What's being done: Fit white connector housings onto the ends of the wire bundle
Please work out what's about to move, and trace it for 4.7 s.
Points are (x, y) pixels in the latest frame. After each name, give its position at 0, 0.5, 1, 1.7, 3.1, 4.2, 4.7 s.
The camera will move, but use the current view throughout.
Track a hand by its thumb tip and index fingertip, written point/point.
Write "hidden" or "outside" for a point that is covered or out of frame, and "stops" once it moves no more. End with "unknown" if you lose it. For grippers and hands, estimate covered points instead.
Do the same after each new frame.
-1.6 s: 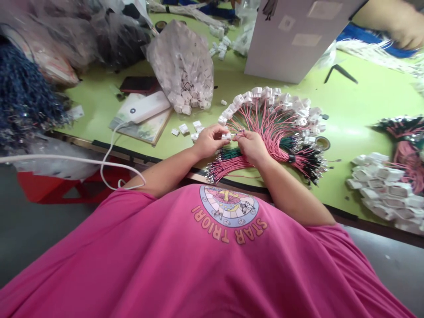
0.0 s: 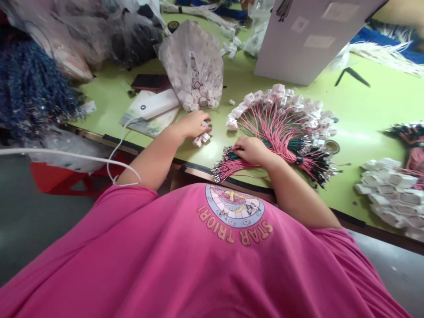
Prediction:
white connector housing: (205, 124) (229, 129) (233, 134) (234, 136) (231, 133) (232, 134) (233, 137)
left hand: (208, 130)/(210, 123) (229, 130)/(231, 125) (237, 140)/(236, 133) (240, 143)/(237, 135) (237, 136)/(234, 130) (235, 135)/(234, 134) (239, 141)/(236, 138)
right hand: (236, 151)/(235, 153) (241, 140)/(241, 140) (247, 137)/(247, 137) (244, 138)/(246, 143) (248, 138)/(245, 141) (247, 143)/(240, 141) (244, 143)/(236, 143)

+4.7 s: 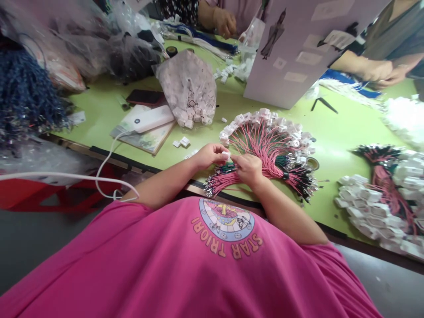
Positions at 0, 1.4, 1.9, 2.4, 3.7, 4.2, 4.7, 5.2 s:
white connector housing: (225, 155) (236, 122) hidden hidden hidden hidden hidden hidden
white connector housing: hidden hidden (200, 153) (223, 152) (228, 158) (223, 153) (223, 152) (225, 156)
left hand: (231, 157)/(228, 154) (238, 128)/(241, 122) (198, 159)/(202, 152) (222, 158)/(228, 146) (231, 163)/(231, 156) (228, 156)/(225, 150) (228, 155)/(225, 149) (230, 161)/(227, 153)
right hand: (235, 159)/(228, 159) (231, 172)/(229, 174) (233, 159)/(231, 160) (236, 157)/(236, 159) (234, 160)/(233, 162) (238, 157)/(236, 154) (238, 159)/(234, 158) (234, 162)/(230, 163)

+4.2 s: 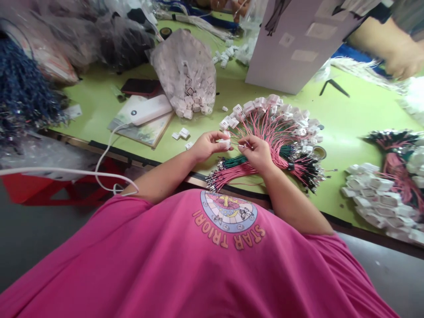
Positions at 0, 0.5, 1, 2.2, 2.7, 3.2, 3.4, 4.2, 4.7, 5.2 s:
white connector housing: (225, 143) (225, 142) (227, 146) (221, 135) hidden hidden hidden hidden hidden hidden
white connector housing: (184, 133) (184, 133) (184, 133) (185, 134) (219, 139) (228, 145) stops
left hand: (230, 146)/(227, 140) (229, 145)/(227, 139) (232, 152)/(229, 143) (190, 133)/(190, 124) (223, 145)/(224, 130) (233, 151)/(231, 141) (234, 155)/(232, 147) (235, 154)/(233, 147) (231, 146)/(229, 139) (233, 151)/(232, 143)
right hand: (240, 147)/(238, 144) (240, 149)/(235, 149) (236, 153)/(232, 154) (234, 155)/(230, 153) (236, 147)/(237, 149) (239, 145)/(239, 152) (237, 147)/(238, 154) (238, 148)/(238, 153) (240, 146)/(237, 150) (236, 150)/(234, 154)

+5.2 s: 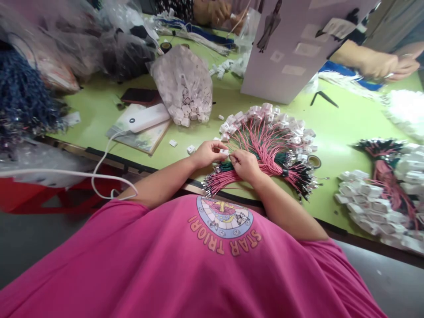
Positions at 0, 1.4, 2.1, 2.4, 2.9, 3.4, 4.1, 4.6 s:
white connector housing: (224, 152) (220, 141) hidden hidden hidden hidden hidden hidden
white connector housing: (191, 149) (191, 149) (222, 150) (222, 150) (225, 155) (222, 150) (222, 149) (224, 153)
left hand: (229, 158)/(227, 150) (205, 136)/(206, 125) (227, 156)/(226, 147) (226, 156)/(226, 150) (229, 160)/(229, 154) (229, 156)/(227, 148) (227, 155)/(226, 147) (227, 157)/(229, 151)
right hand: (232, 157)/(230, 161) (233, 160)/(230, 160) (235, 151)/(234, 157) (235, 151)/(235, 158) (232, 153)/(232, 159) (233, 156)/(232, 149) (232, 156)/(231, 159) (231, 155)/(230, 161)

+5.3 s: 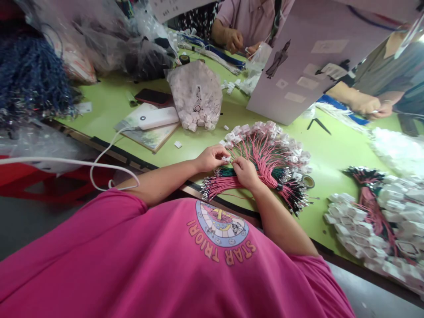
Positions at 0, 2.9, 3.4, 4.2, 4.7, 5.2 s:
left hand: (229, 164)/(230, 159) (215, 93)/(206, 85) unknown
right hand: (234, 163)/(231, 167) (236, 160)/(235, 152) (237, 159)/(236, 152) (233, 164)/(230, 159) (230, 167)/(226, 169) (233, 163)/(229, 165)

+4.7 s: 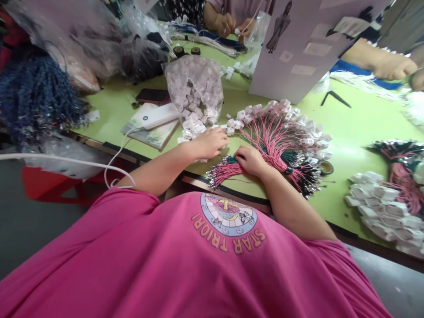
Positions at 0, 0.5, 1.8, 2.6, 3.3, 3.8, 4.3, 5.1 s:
white connector housing: hidden (226, 139) (233, 150) (232, 142) (232, 143) (233, 146) (242, 113) hidden
left hand: (221, 150)/(228, 145) (231, 141)/(232, 137) (235, 156)/(236, 148) (235, 147)/(235, 140) (235, 146)/(235, 141) (239, 150)/(236, 146) (243, 119)/(246, 112) (234, 135)/(239, 133)
right hand: (236, 157)/(233, 159) (239, 153)/(235, 155) (240, 151)/(238, 154) (236, 157)/(232, 157) (248, 150)/(242, 147) (240, 153)/(238, 155) (235, 156)/(234, 157) (243, 150)/(240, 148)

